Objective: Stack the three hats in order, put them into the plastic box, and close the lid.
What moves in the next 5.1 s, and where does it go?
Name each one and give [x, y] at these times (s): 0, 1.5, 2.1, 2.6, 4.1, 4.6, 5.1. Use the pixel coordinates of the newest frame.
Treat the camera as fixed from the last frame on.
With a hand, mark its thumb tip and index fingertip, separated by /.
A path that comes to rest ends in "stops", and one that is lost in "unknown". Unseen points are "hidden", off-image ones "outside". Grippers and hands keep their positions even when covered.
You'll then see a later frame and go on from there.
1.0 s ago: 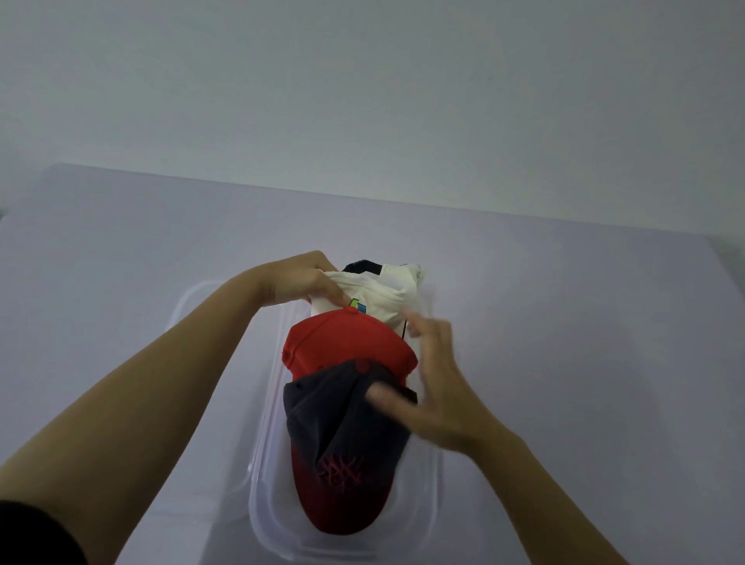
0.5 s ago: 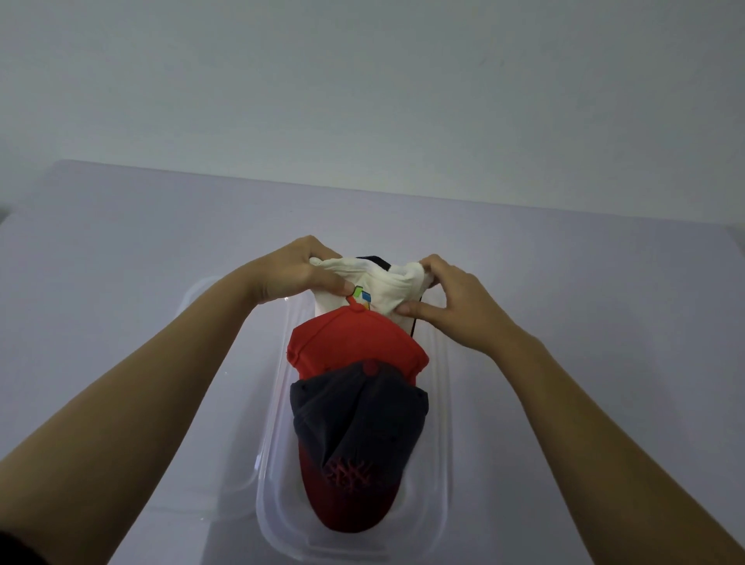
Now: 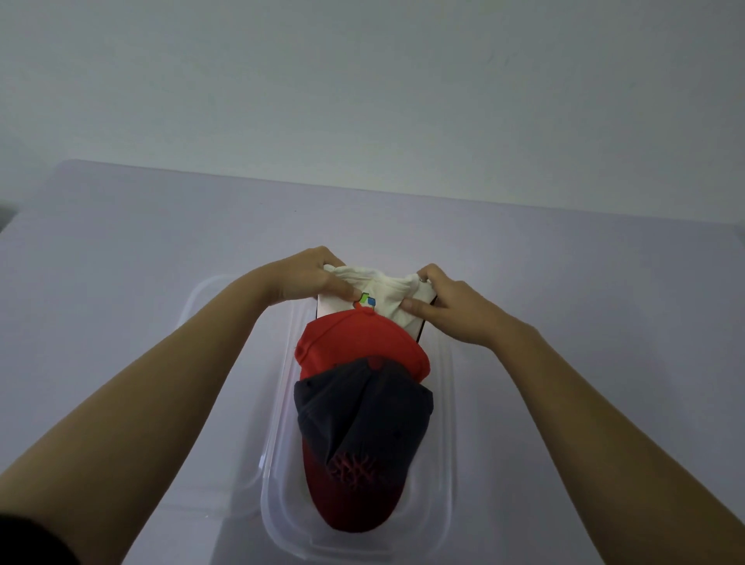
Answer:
clear plastic lid: [221, 398] [221, 398] [221, 398] [226, 387] [359, 400] stops
left hand: [361, 298]/[339, 303] [345, 274]/[332, 278] [283, 298]/[267, 288] [220, 364]/[150, 377] [309, 359]/[287, 324] [308, 364]/[287, 324] [302, 458]/[279, 423]
right hand: [400, 301]/[410, 287] [396, 285]/[408, 294] [368, 345]/[382, 312] [331, 388]/[359, 326] [422, 387]/[444, 352] [421, 386]/[449, 348] [419, 489]/[439, 446]

